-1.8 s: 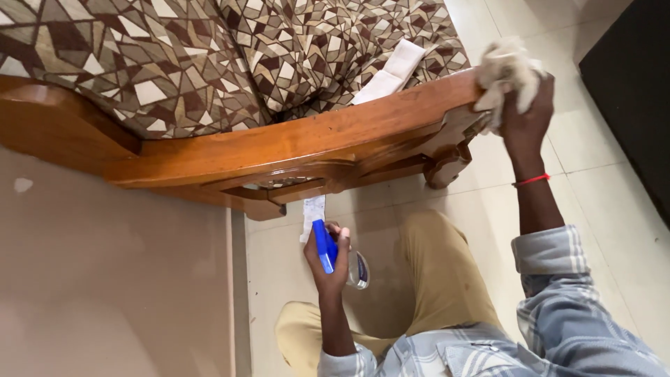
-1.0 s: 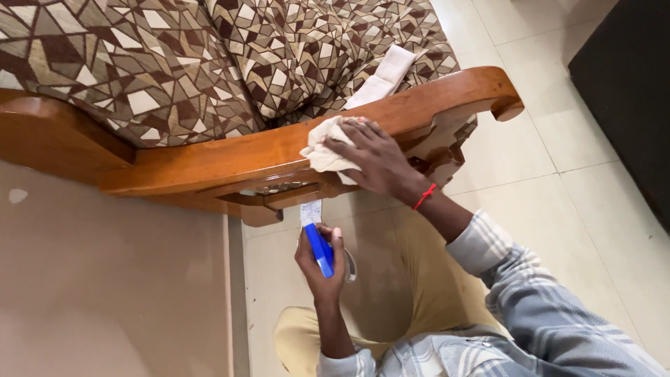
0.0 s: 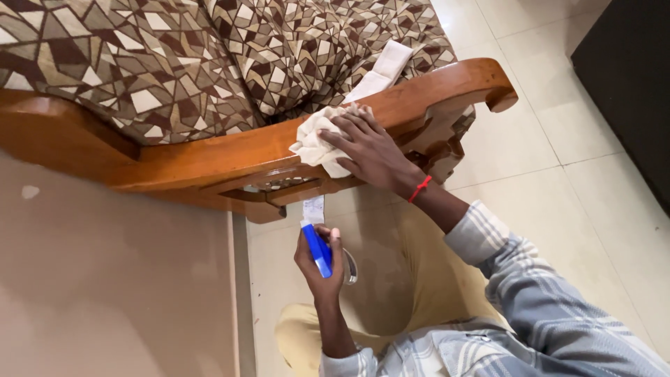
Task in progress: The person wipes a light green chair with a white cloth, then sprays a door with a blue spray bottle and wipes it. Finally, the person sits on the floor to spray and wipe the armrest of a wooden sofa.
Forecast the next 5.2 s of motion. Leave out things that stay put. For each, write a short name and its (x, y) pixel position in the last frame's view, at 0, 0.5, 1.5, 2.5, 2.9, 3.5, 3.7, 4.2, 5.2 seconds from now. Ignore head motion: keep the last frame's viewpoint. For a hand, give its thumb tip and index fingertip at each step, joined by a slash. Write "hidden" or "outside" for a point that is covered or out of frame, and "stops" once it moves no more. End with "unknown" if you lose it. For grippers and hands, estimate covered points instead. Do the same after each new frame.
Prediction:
crumpled white cloth: (325, 138) (304, 131) (308, 137) (152, 162) (232, 159) (137, 168) (136, 176) (154, 165) (148, 162)
clear spray bottle with blue trigger head: (328, 256) (327, 258) (381, 220) (353, 225) (349, 236) (213, 224) (176, 217) (195, 188) (200, 139)
left hand: (335, 231)/(328, 233) (331, 231)/(325, 234) (391, 245)/(353, 173) (179, 175)/(166, 157) (256, 171)/(240, 155) (156, 177)/(144, 166) (167, 181)/(157, 170) (180, 175)/(164, 165) (173, 168)/(154, 162)
right hand: (336, 161)/(320, 131) (307, 154)/(294, 121) (364, 231)/(366, 196) (328, 225)/(328, 210) (331, 239)/(326, 224) (189, 230)/(174, 214) (151, 218)/(132, 205) (167, 195)/(155, 179) (175, 144)/(156, 127)

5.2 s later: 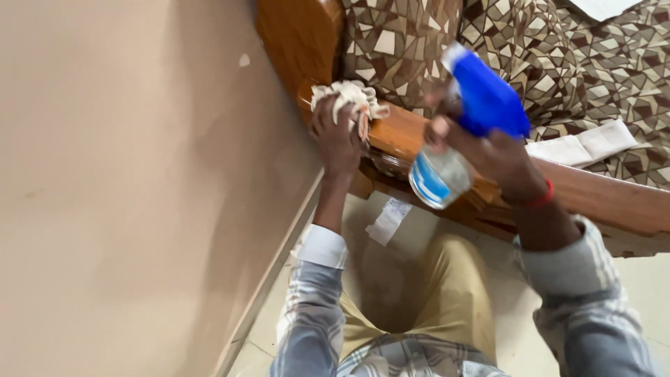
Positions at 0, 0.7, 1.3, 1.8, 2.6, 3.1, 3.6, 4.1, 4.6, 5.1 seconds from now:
crumpled white cloth: (349, 104) (311, 53) (315, 63) (312, 62) outside (284, 40) (316, 44) outside (324, 67) (276, 21)
clear spray bottle with blue trigger head: (463, 136) (422, 151) (423, 78) (421, 60) (421, 58) (407, 55) (409, 53) (411, 50) (405, 53) (395, 52)
left hand: (358, 120)/(349, 105) (322, 82)/(302, 41) (326, 87)/(304, 53) (321, 86)/(295, 53) outside (297, 68)/(276, 29) (333, 77)/(319, 42) (312, 21)/outside (324, 99)/(336, 81) (286, 63)/(283, 26)
right hand: (434, 125)/(430, 98) (402, 148)/(410, 92) (399, 52)/(418, 9) (395, 39)/(398, 1) (399, 60)/(400, 29) (399, 41)/outside (394, 48)/outside (390, 51)/(398, 18) (382, 62)/(389, 29) (373, 66)/(376, 31)

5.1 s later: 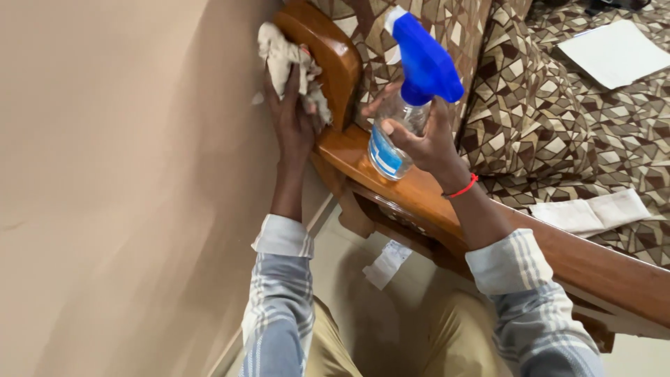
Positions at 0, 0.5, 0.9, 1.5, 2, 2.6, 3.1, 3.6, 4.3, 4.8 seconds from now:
crumpled white cloth: (290, 68) (300, 131) (314, 45) (308, 46) (345, 135) (368, 188) (420, 221) (324, 151) (560, 261) (413, 178)
clear spray bottle with blue trigger head: (406, 113) (403, 118) (402, 115) (412, 111) (416, 112) (422, 111) (419, 110) (449, 127) outside (652, 206)
left hand: (296, 107)/(296, 73) (299, 161)/(305, 131) (313, 103)/(329, 65) (321, 91)/(318, 62) (354, 164)/(363, 142) (372, 218)/(382, 202) (418, 243)/(416, 222) (338, 172)/(330, 151) (549, 300)/(572, 288) (410, 213)/(415, 197)
right hand: (383, 124)/(389, 90) (382, 131)/(386, 95) (381, 127)/(388, 91) (391, 120)/(394, 87) (394, 118)/(396, 86) (402, 117)/(400, 84) (408, 121)/(406, 81) (431, 123)/(434, 90) outside (632, 190)/(653, 166)

